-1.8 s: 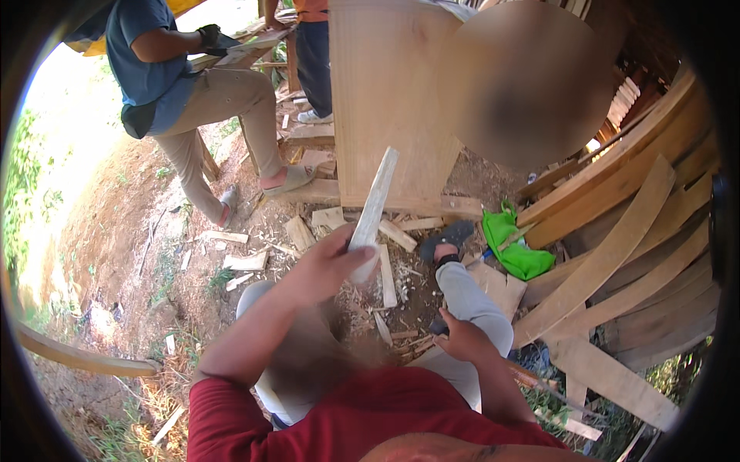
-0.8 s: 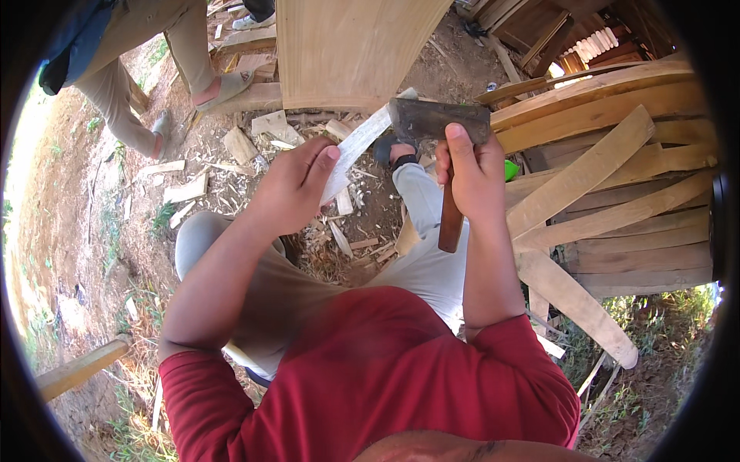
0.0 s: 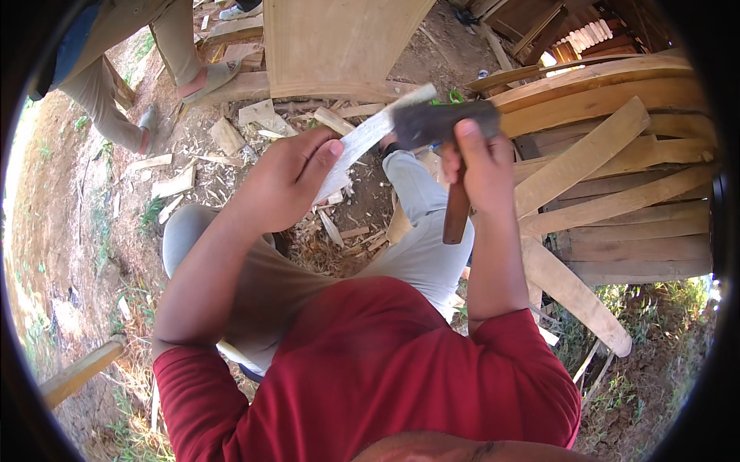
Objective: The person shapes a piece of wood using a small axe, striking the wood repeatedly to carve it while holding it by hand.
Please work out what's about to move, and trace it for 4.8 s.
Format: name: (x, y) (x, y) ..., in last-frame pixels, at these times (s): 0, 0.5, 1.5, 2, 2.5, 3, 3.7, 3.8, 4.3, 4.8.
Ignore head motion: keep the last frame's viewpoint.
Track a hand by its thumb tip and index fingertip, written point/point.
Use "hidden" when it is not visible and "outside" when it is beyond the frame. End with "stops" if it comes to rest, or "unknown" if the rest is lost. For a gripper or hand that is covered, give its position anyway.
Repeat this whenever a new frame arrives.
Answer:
pale tapered piece of wood: (365, 136) (364, 140) (373, 143) (378, 151) (378, 134) (372, 135) (320, 176) (328, 178) stops
small axe with wooden handle: (460, 162) (475, 161) (465, 167) (458, 175) (472, 160) (469, 157) (394, 190) (415, 225) (390, 237) (391, 235)
left hand: (340, 143)/(335, 161) (331, 151)/(347, 134) (331, 151)/(350, 139) (339, 158)/(356, 149) (337, 149)/(356, 133) (336, 145)/(353, 133) (307, 175)/(303, 167) (316, 177)/(311, 169) stops
right hand: (457, 120)/(451, 137) (487, 115)/(470, 137) (459, 133)/(456, 154) (455, 143)/(445, 160) (468, 125)/(460, 149) (461, 124)/(455, 138) (380, 188)/(389, 179) (368, 214)/(373, 206) (355, 247)/(349, 245) (363, 254)/(362, 246)

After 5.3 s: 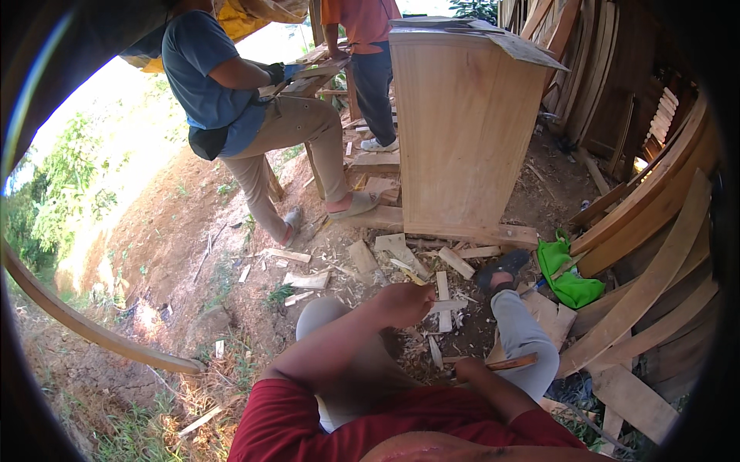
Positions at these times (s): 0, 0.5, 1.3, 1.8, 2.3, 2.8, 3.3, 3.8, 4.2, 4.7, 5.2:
small axe with wooden handle: (488, 366) (487, 366) (487, 366) (482, 366) (477, 366) (471, 365) (464, 352) (465, 359) (467, 353) stops
right hand: (460, 378)/(459, 374) (459, 379)/(460, 374) (459, 379)/(459, 374) (465, 376)/(468, 369) (464, 373)/(471, 367) (462, 366)/(475, 364) (462, 364)/(462, 362) (466, 368)/(462, 361) (465, 366)/(457, 357) (465, 368)/(455, 357) (464, 366)/(467, 362)

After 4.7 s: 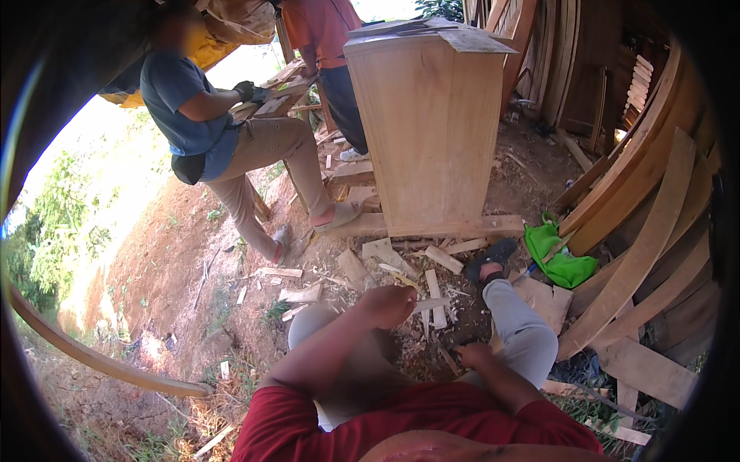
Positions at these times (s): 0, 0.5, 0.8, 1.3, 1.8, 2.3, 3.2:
pale tapered piece of wood: (424, 305) (424, 303) (429, 302) (443, 304) (445, 329) (471, 318) (458, 334)
small axe with wooden handle: (461, 346) (463, 345) (464, 351) (476, 353) stops
left hand: (413, 305)/(412, 301) (411, 303)/(410, 298) (411, 304)/(411, 302) (420, 324)/(419, 319) (421, 334)/(422, 327) (328, 299)/(314, 287) (339, 443)/(343, 434)
right hand: (465, 361)/(454, 352) (463, 360)/(466, 355) (468, 363)/(468, 353) (454, 330)/(458, 299) (444, 333)/(442, 322) (473, 324)/(472, 326) (461, 338)/(462, 343)

